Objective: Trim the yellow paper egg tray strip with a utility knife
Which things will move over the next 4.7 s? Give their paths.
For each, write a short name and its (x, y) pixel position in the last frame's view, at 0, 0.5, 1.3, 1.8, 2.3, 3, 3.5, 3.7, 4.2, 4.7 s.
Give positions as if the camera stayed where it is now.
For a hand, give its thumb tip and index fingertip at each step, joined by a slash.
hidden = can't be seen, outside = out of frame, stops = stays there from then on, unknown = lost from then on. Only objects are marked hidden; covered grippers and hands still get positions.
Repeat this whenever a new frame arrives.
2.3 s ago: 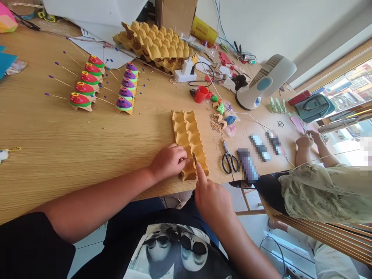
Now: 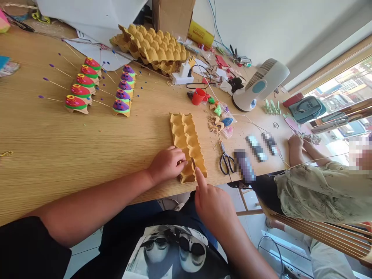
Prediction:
utility knife: (195, 166) (193, 160) (194, 163) (195, 164) (198, 173) (197, 168) (197, 167) (196, 167) (195, 166) (194, 165)
right hand: (200, 186)/(197, 166) (198, 183)/(197, 163) (198, 183)/(196, 163) (200, 186)/(198, 166) (206, 195)/(201, 173) (205, 188)/(201, 167) (207, 189)/(200, 167) (206, 191)/(200, 169) (202, 192)/(199, 169) (200, 187)/(197, 167)

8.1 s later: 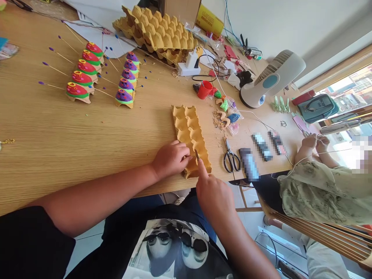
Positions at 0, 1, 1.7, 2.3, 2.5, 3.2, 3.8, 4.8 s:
utility knife: (198, 159) (199, 161) (198, 160) (196, 156) (198, 161) (203, 167) stops
right hand: (203, 179)/(201, 161) (204, 182)/(200, 162) (203, 184)/(200, 162) (203, 180)/(200, 160) (203, 182)/(200, 162) (209, 189)/(205, 167) stops

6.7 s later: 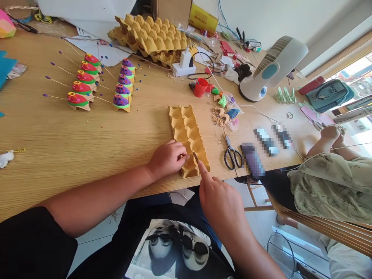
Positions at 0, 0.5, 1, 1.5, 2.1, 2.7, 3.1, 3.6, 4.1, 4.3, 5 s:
utility knife: (198, 161) (208, 172) (203, 177) (201, 174) (200, 175) (201, 175) (200, 174) (201, 175) (202, 163) (199, 162) (196, 156)
right hand: (206, 184)/(202, 164) (214, 194)/(210, 171) (210, 200)/(206, 177) (206, 198)/(203, 177) (203, 196)/(202, 176) (204, 196)/(203, 177) (205, 196)/(203, 175) (206, 197)/(203, 175) (206, 182)/(203, 161) (203, 179)/(200, 160) (202, 178)/(199, 158)

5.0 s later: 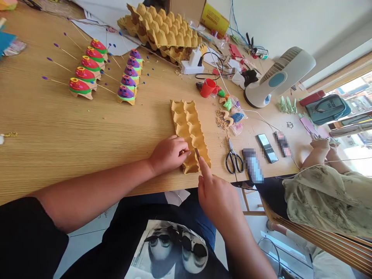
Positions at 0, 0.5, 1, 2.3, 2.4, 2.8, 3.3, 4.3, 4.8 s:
utility knife: (199, 157) (205, 157) (201, 156) (200, 157) (199, 157) (199, 156) (198, 157) (204, 163) (213, 171)
right hand: (204, 181)/(202, 160) (216, 167)/(204, 153) (218, 168)/(202, 153) (220, 183)/(203, 154) (219, 184)/(203, 155) (220, 185)/(203, 155) (220, 187)/(203, 155) (212, 174)/(203, 154) (221, 180)/(214, 167)

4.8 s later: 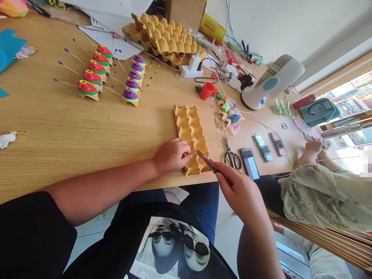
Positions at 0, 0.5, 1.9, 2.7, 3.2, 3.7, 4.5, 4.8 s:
utility knife: (213, 167) (201, 165) (209, 175) (204, 167) (215, 171) (206, 163) (200, 158) (200, 158)
left hand: (190, 154)/(187, 157) (191, 154)/(186, 157) (190, 153)/(186, 156) (190, 154)/(187, 157) (195, 155)/(194, 151) (188, 145)/(186, 148) stops
right hand: (221, 174)/(214, 163) (205, 191)/(203, 169) (215, 190)/(211, 170) (209, 184)/(207, 166) (221, 183)/(217, 165) (209, 175)/(207, 156) (204, 175)/(203, 158) (203, 175)/(202, 157)

